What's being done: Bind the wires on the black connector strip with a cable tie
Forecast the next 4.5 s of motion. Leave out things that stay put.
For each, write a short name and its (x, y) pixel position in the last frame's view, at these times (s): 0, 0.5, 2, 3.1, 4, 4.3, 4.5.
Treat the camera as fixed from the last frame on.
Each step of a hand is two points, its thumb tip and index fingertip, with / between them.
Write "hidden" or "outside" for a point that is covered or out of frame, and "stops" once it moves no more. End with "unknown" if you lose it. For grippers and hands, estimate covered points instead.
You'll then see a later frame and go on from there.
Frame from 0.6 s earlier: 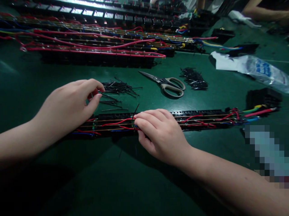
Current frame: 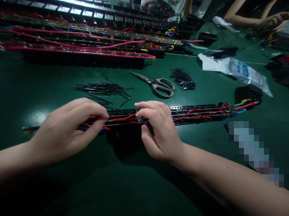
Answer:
black connector strip with wires: (144, 118) (152, 116) (156, 117) (162, 122) stops
black cable tie: (119, 107) (122, 126) (131, 124) (128, 138) (120, 133) (119, 131) (119, 131)
left hand: (101, 119)/(105, 120) (109, 131)/(114, 135) (106, 126)/(106, 119) (114, 134)/(115, 127) (115, 135)/(117, 126) (116, 135)/(115, 128) (115, 134)/(114, 129)
right hand: (145, 126)/(135, 119) (138, 121)/(136, 112) (141, 124)/(139, 123) (134, 145)/(133, 147) (128, 139)/(125, 138) stops

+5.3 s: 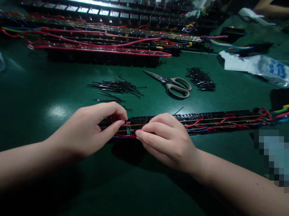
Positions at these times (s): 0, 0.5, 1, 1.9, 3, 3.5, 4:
black cable tie: (130, 127) (127, 124) (127, 119) (129, 124) stops
left hand: (121, 120)/(123, 122) (123, 115)/(122, 116) (126, 117)/(125, 111) (123, 121)/(126, 120) (120, 120)/(126, 123) (121, 120)/(127, 124) (122, 120)/(128, 124)
right hand: (140, 137)/(137, 136) (136, 129)/(135, 131) (131, 125)/(130, 127) (132, 124)/(130, 127) stops

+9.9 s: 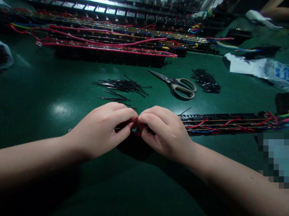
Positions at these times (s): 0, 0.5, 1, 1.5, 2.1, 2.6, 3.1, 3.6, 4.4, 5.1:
black cable tie: (137, 121) (138, 121) (137, 122) (135, 118) (133, 117) (135, 115) (134, 118) (135, 118) (134, 118) (134, 116)
left hand: (132, 121)/(136, 124) (132, 120)/(135, 124) (130, 121)/(133, 125) (128, 116)/(132, 120) (126, 113)/(126, 119) (130, 116)/(131, 119) (130, 117)/(131, 121) (130, 119)/(132, 122) (130, 118)/(130, 122) (132, 117)/(132, 121)

